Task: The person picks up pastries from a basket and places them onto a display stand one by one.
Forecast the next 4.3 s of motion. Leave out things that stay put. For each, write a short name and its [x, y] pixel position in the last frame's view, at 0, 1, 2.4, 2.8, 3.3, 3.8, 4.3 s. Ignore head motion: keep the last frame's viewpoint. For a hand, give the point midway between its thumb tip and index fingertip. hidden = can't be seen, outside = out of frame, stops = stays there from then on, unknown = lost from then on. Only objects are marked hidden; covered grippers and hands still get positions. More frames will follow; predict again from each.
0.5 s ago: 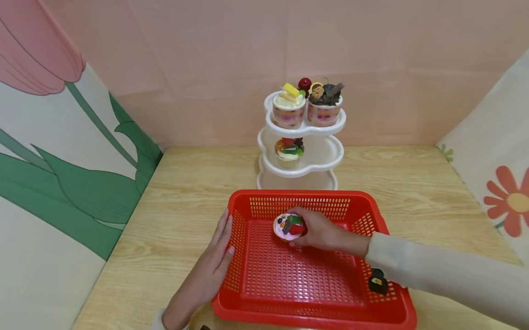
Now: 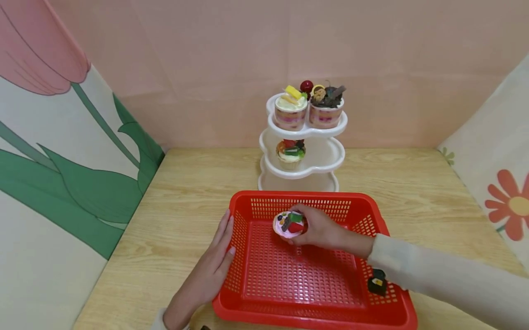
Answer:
pink frosted cupcake with strawberry: [288, 225] [290, 211] [324, 177] [330, 166] [330, 152] [328, 149] hidden
right hand: [298, 230] [298, 216] [333, 181] [338, 169] [338, 156] [336, 152] unknown

